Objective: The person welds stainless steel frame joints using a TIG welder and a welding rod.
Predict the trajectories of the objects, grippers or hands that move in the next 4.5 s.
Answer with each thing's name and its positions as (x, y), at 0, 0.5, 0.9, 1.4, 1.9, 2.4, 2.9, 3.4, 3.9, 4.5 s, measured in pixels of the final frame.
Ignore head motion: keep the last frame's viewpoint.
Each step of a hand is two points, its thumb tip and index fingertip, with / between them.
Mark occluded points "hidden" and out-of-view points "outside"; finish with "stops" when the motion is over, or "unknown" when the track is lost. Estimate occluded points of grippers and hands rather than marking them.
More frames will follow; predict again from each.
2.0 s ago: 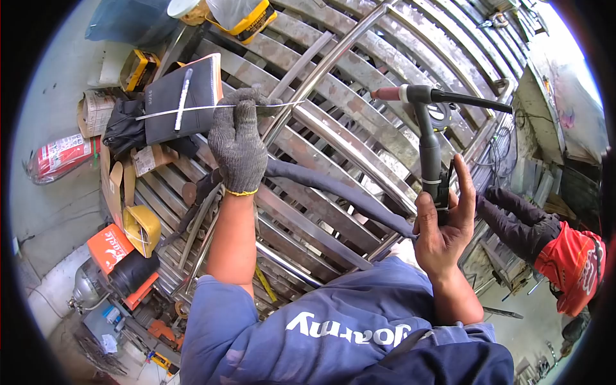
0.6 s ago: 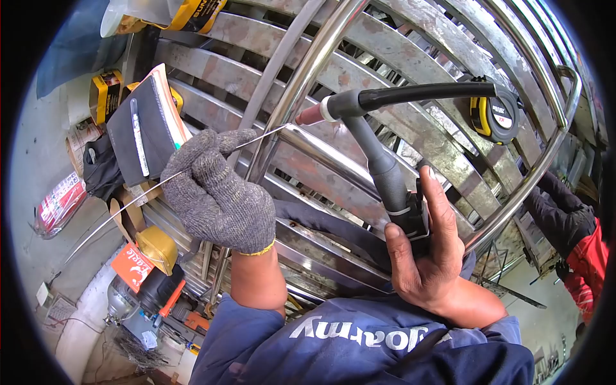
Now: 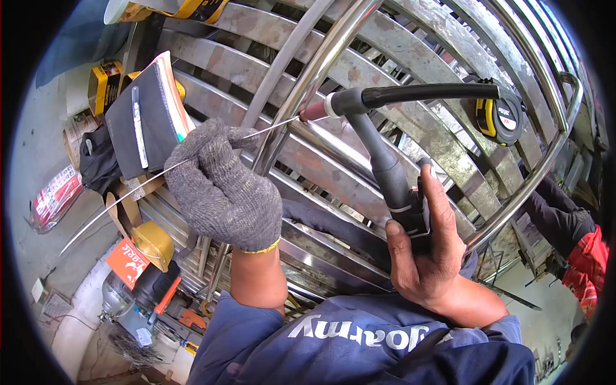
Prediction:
thin metal welding rod: (174, 167) (175, 170) (177, 170) (175, 170) (176, 171) (173, 163) (173, 165) (175, 161) (175, 169) (180, 180)
left hand: (212, 134)/(208, 125) (213, 136)/(212, 127) (215, 135)/(210, 127) (214, 134)/(209, 125) (214, 134)/(208, 128) (214, 131)/(208, 125) (215, 130)/(209, 124) (211, 131)/(207, 124) (210, 136)/(209, 126) (202, 150)/(209, 132)

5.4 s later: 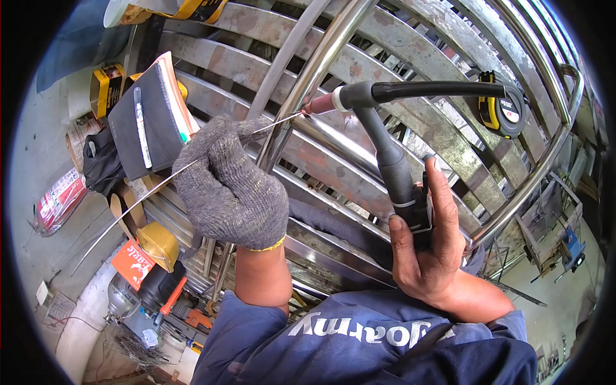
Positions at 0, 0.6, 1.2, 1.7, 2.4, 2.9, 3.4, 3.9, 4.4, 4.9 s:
left hand: (220, 130)/(216, 125) (222, 134)/(214, 127) (225, 132)/(217, 129) (220, 129)/(222, 121) (221, 132)/(216, 124) (220, 131)/(215, 128) (219, 132)/(215, 127) (239, 130)/(223, 128) stops
right hand: (398, 216)/(433, 168) (397, 218)/(423, 167) (397, 218)/(429, 168) (400, 216)/(428, 164) (399, 216)/(422, 168) (404, 217)/(450, 166) (399, 219)/(431, 167) (396, 217)/(425, 168) (397, 217)/(434, 170) (397, 218)/(425, 169)

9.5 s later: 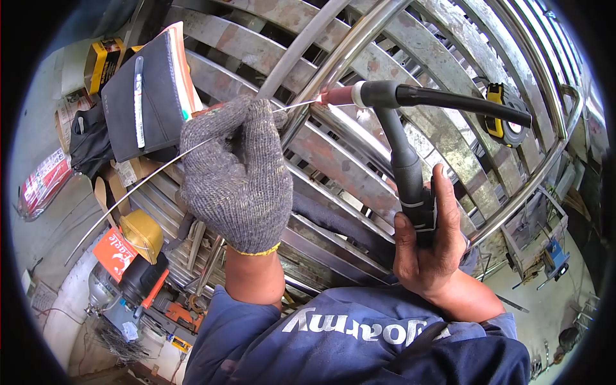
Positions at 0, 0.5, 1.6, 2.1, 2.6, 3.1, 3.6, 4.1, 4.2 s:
left hand: (265, 112)/(243, 106) (265, 110)/(242, 105) (267, 112)/(243, 105) (267, 111)/(244, 103) (260, 111)/(239, 104) (261, 110)/(242, 113) (246, 115)/(238, 124) (255, 113)/(241, 125) (255, 110)/(241, 125)
right hand: (408, 214)/(444, 169) (409, 213)/(453, 171) (404, 215)/(441, 173) (406, 214)/(449, 174) (404, 215)/(439, 174) (408, 214)/(458, 172) (405, 216)/(443, 175) (408, 212)/(455, 176) (406, 214)/(451, 175)

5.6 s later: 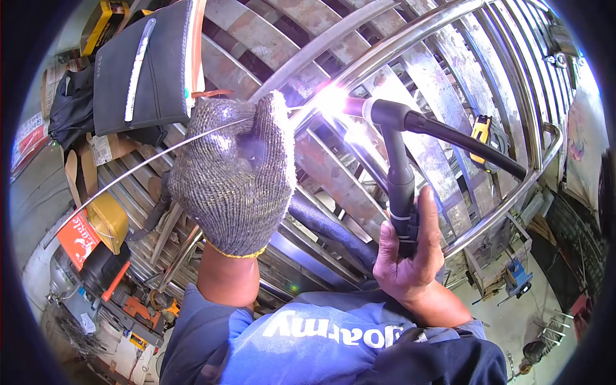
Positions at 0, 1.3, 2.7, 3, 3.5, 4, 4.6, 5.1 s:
thin metal welding rod: (176, 146) (168, 151) (164, 154) (162, 154) (159, 154) (157, 156) stops
right hand: (387, 226)/(428, 193) (392, 222)/(429, 191) (392, 224)/(438, 194) (387, 225)/(422, 193) (391, 226)/(433, 195) (389, 226)/(440, 197) (391, 225)/(432, 193) (392, 225)/(434, 195)

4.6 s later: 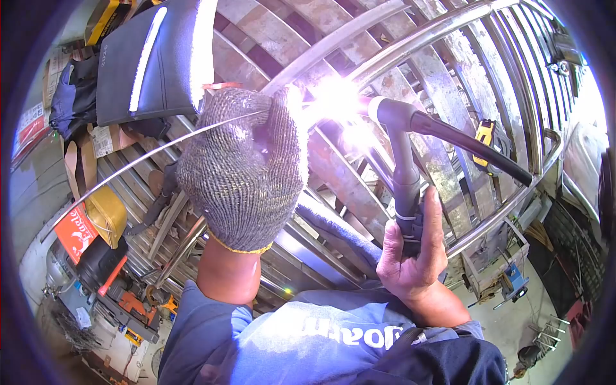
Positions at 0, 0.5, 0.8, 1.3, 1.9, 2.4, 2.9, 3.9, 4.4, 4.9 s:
TIG welding torch with cable: (405, 169) (406, 169) (404, 168) (405, 168) (406, 171) (402, 171) (424, 168) (517, 341) outside hidden
thin metal welding rod: (177, 140) (176, 141) (174, 143) (174, 150) (169, 154) (166, 157) (175, 160) outside hidden hidden
left hand: (281, 100)/(265, 105) (288, 99)/(271, 105) (284, 102)/(266, 104) (288, 102)/(270, 106) (291, 101)/(268, 109) (291, 103)/(273, 109) (297, 99)/(276, 109) (401, 332)/(400, 325) (317, 262)/(326, 228) (285, 376)/(285, 376)
right hand: (397, 224)/(439, 192) (397, 224)/(440, 195) (393, 223)/(429, 192) (397, 223)/(444, 195) (393, 226)/(442, 201) (396, 224)/(435, 196) (405, 225)/(474, 204) (498, 351)/(536, 338) unknown

